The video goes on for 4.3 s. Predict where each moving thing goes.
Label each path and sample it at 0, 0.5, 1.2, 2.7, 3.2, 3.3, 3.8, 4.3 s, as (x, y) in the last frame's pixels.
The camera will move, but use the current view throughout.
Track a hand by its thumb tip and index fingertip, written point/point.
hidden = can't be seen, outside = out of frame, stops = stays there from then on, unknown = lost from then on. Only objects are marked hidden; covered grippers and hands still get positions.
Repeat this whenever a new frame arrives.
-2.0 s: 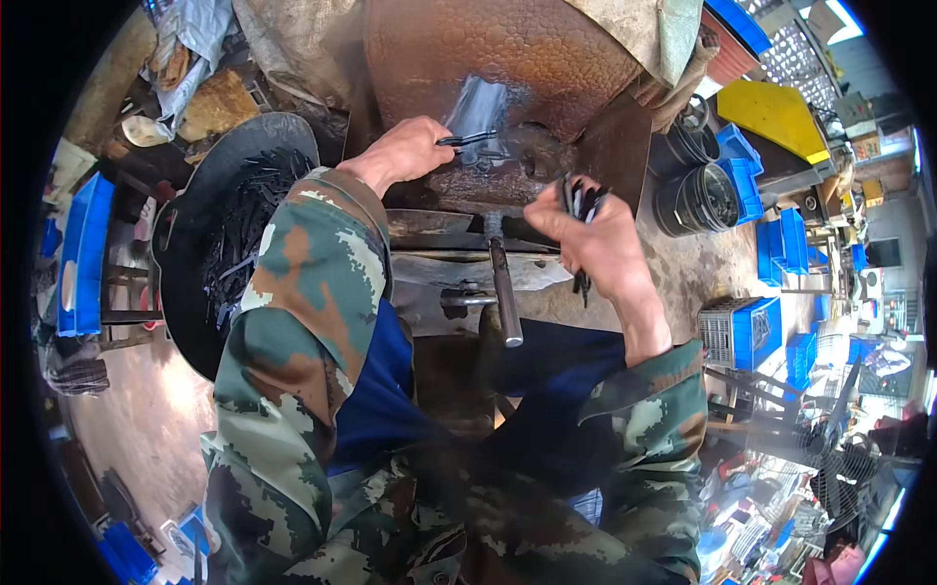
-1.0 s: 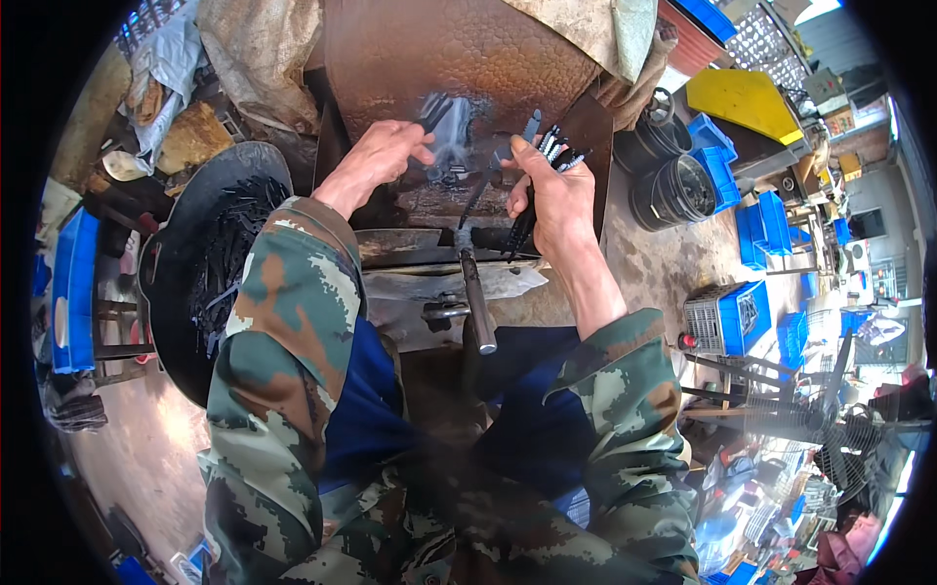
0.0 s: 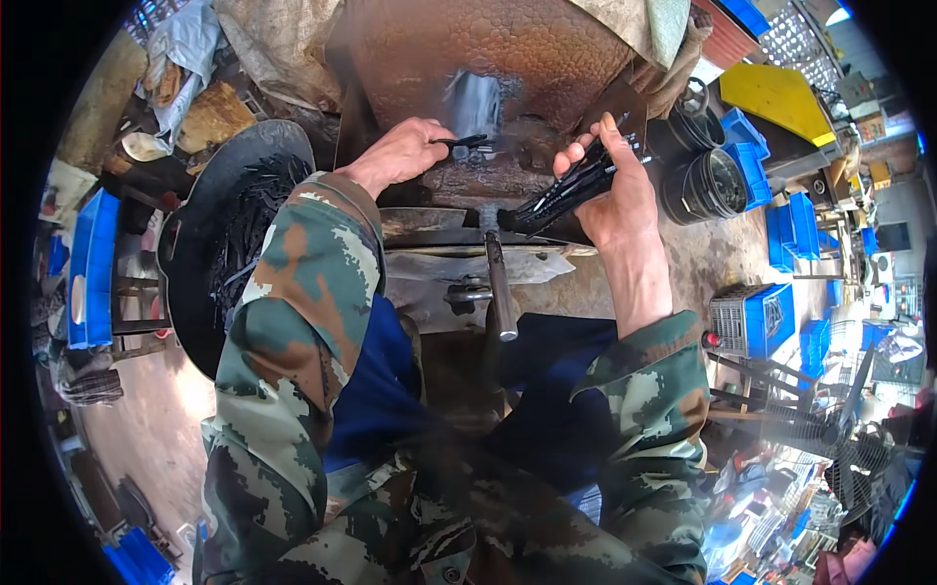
bundle of dark metal blades: (571, 187) (573, 193) (563, 144) (510, 151) (509, 137) (510, 138) (530, 120) (636, 145)
few dark metal blades: (463, 140) (462, 142) (493, 82) (484, 75) (464, 63) (463, 63) (447, 39) (496, 94)
left hand: (443, 155)/(456, 148) (444, 150)/(460, 142) (515, 104)/(532, 102) (516, 110)/(507, 106) (511, 91)/(495, 97) (507, 91)/(493, 97) (509, 64)/(495, 78) (554, 149)/(543, 140)
right hand: (610, 124)/(598, 132) (599, 128)/(594, 128) (598, 93)/(580, 106) (492, 168)/(487, 168) (509, 167)/(501, 175) (510, 165)/(505, 179) (534, 157)/(528, 166) (636, 214)/(623, 212)

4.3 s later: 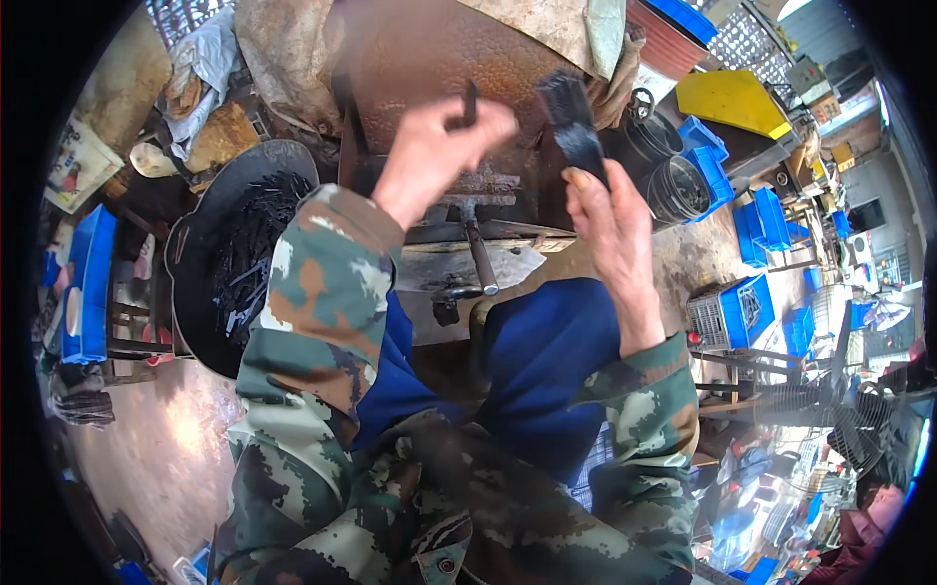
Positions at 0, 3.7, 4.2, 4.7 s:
bundle of dark metal blades: (574, 129) (600, 550) (573, 548) (570, 547)
right hand: (580, 179)/(572, 182) (594, 559)/(583, 562) (577, 554)/(565, 557) (574, 557)/(579, 551)

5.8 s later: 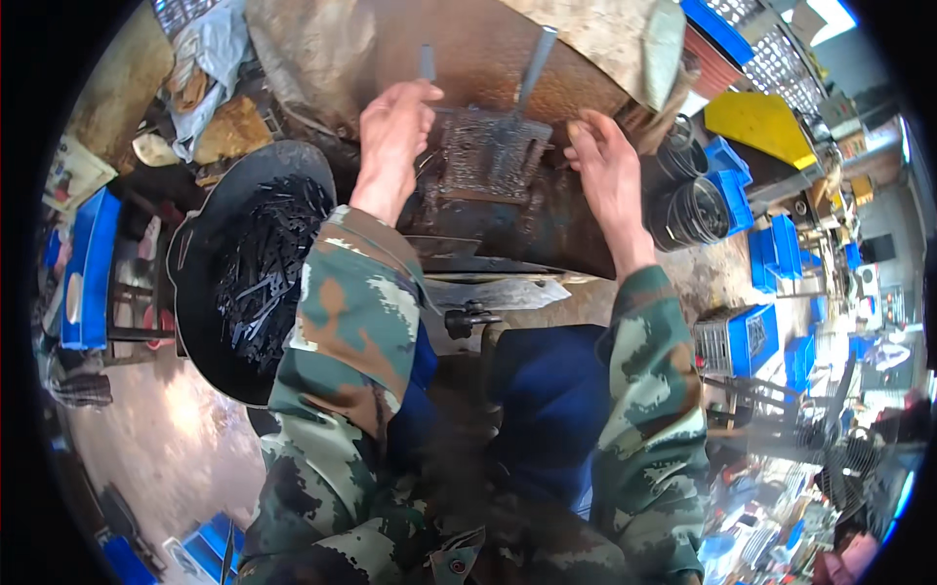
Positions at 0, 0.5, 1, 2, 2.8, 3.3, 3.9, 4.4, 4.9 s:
hinged clamp with steel lever handle: (533, 73) (541, 71) (541, 74) (540, 71) (553, 163) (511, 311) stops
few dark metal blades: (427, 66) (500, 78) (519, 87) (522, 92) (499, 95) (472, 168) (495, 140) (473, 142) (466, 177)
flat metal blade: hidden (410, 112) (410, 112) (410, 112) hidden hidden (526, 153) (543, 189) (548, 202)
left hand: (427, 82)/(439, 93) (466, 94)/(475, 107) (484, 106)/(485, 117) (489, 111)/(487, 119) (486, 122)/(480, 139) (459, 180)/(452, 174) (495, 165)/(498, 180) (461, 158)/(467, 160) (453, 188)/(469, 180)
right hand: (576, 131)/(587, 117) (528, 83)/(535, 89) (532, 85)/(539, 86) (529, 85)/(535, 84) (523, 192)/(524, 177) (525, 288)/(502, 272) (545, 181)/(535, 168) (554, 178)/(544, 167) (558, 192)/(546, 182)

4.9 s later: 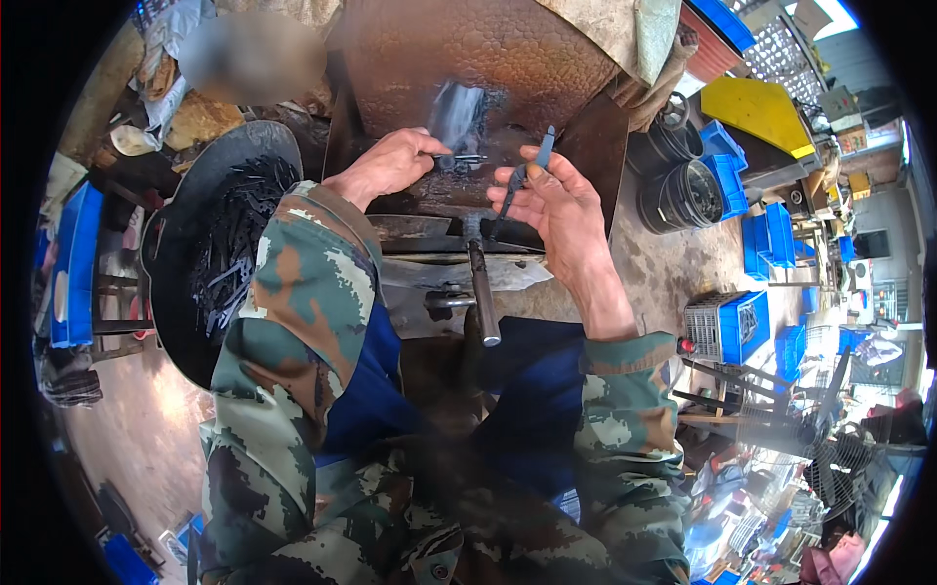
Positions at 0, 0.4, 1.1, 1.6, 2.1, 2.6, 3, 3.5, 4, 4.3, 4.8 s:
hinged clamp with steel lever handle: (482, 292) (482, 292) (500, 272) (527, 75) (524, 48) (523, 44) stops
few dark metal blades: (445, 152) hidden hidden (417, 82) stops
flat metal blade: (524, 175) (549, 208) hidden hidden hidden hidden hidden hidden hidden hidden hidden
left hand: (428, 163)/(445, 155) (429, 151)/(431, 146) (435, 123)/(427, 127) (457, 94)/(446, 93) (451, 96)/(441, 93) (239, 164)/(239, 175) (229, 237)/(216, 244) (230, 239)/(217, 245) (229, 239)/(216, 246) (217, 257)/(209, 258) (196, 276)/(198, 275)
right hand: (536, 165)/(524, 155) (532, 189)/(523, 188) (503, 272)/(485, 241) (516, 75)/(518, 70) (515, 44)/(518, 46) (510, 42)/(514, 44) stops

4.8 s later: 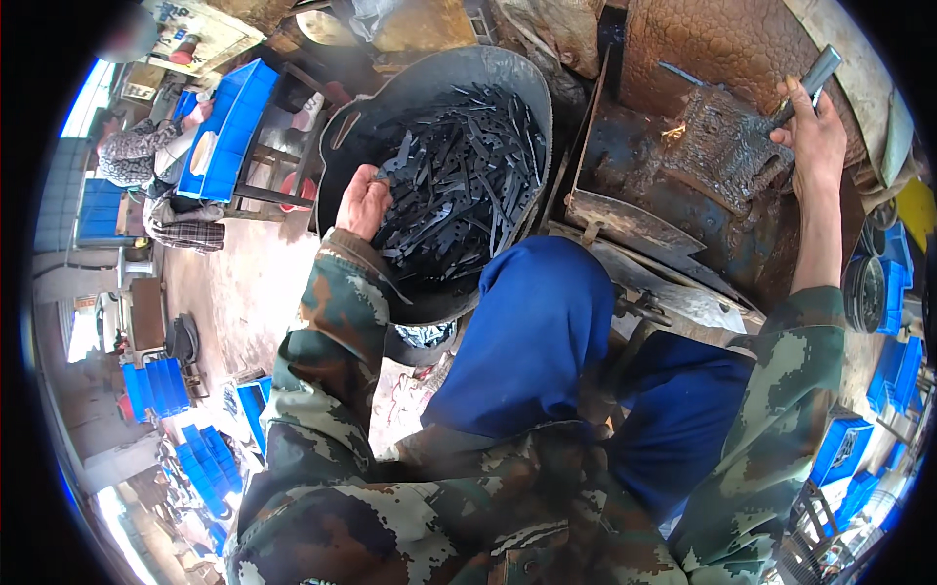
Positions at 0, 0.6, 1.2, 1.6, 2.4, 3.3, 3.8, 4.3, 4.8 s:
hinged clamp with steel lever handle: (804, 88) (805, 86) (806, 88) (805, 87) (803, 86) (804, 86) (805, 87) (815, 111) (723, 323)
few dark metal blades: (679, 75) (679, 75) (679, 75) (679, 75) (679, 75) (679, 75) (679, 75) (715, 117) (749, 167)
small handful of dark metal blades: (395, 161) (403, 155) hidden hidden hidden (521, 80) (779, 85) (768, 78) (730, 116)
left hand: (382, 181)/(384, 180) (391, 175)/(398, 168) (430, 152)/(401, 135) (417, 164)/(396, 149) (459, 179)/(450, 168) (505, 104)/(509, 98) (769, 109)/(765, 116) (759, 105)/(747, 98) (717, 134)/(698, 134)
right hand: (789, 79)/(784, 85) (789, 79)/(782, 85) (790, 83)/(785, 88) (790, 81)/(785, 83) (788, 77)/(783, 84) (788, 80)/(784, 85) (795, 90)/(787, 90) (795, 114)/(789, 112) (715, 317)/(720, 290)

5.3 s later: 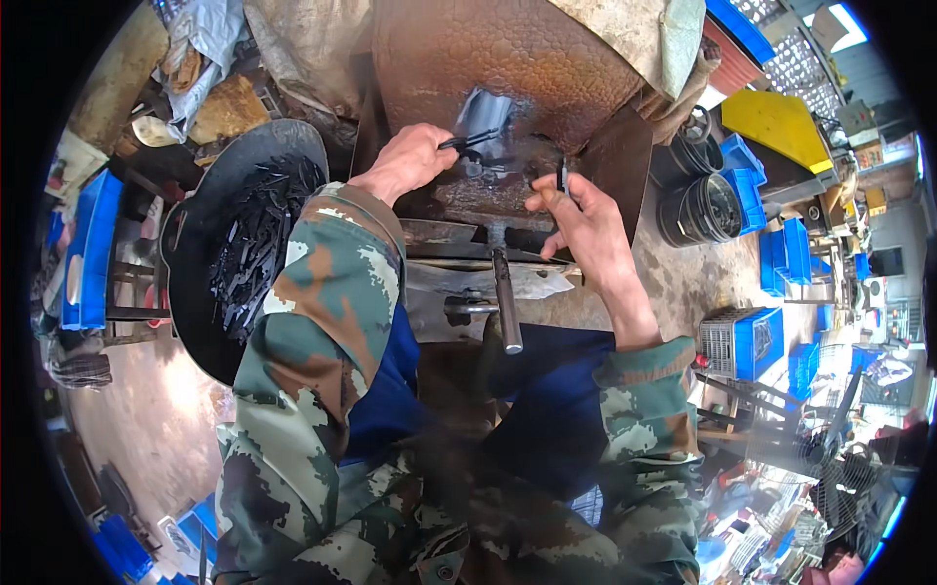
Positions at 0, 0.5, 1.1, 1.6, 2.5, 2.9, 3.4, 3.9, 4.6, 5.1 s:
hinged clamp with steel lever handle: (505, 298) (505, 298) (505, 298) (505, 298) (507, 300) (533, 209) (543, 55) stops
few dark metal blades: (562, 178) (567, 137) (584, 157) (591, 199) hidden hidden hidden hidden hidden hidden
small handful of dark metal blades: (468, 140) (504, 124) (486, 155) (482, 164) (449, 117) (444, 86) (440, 72) (462, 64) hidden hidden
flat metal blade: hidden (528, 145) (546, 170) (567, 169) hidden hidden hidden hidden hidden hidden
left hand: (451, 156)/(443, 157) (504, 134)/(509, 150) (461, 162)/(466, 163) (458, 167)/(472, 161) (425, 135)/(421, 144) (433, 105)/(428, 103) (432, 93)/(432, 96) (453, 86)/(454, 90) (257, 203)/(253, 212) (278, 222)/(256, 214)
right hand: (549, 192)/(538, 190) (550, 138)/(540, 136) (567, 153)/(551, 162) (598, 153)/(575, 156) (522, 300)/(495, 274) (511, 220)/(522, 194) (525, 66)/(534, 69) (534, 55)/(538, 60) stops

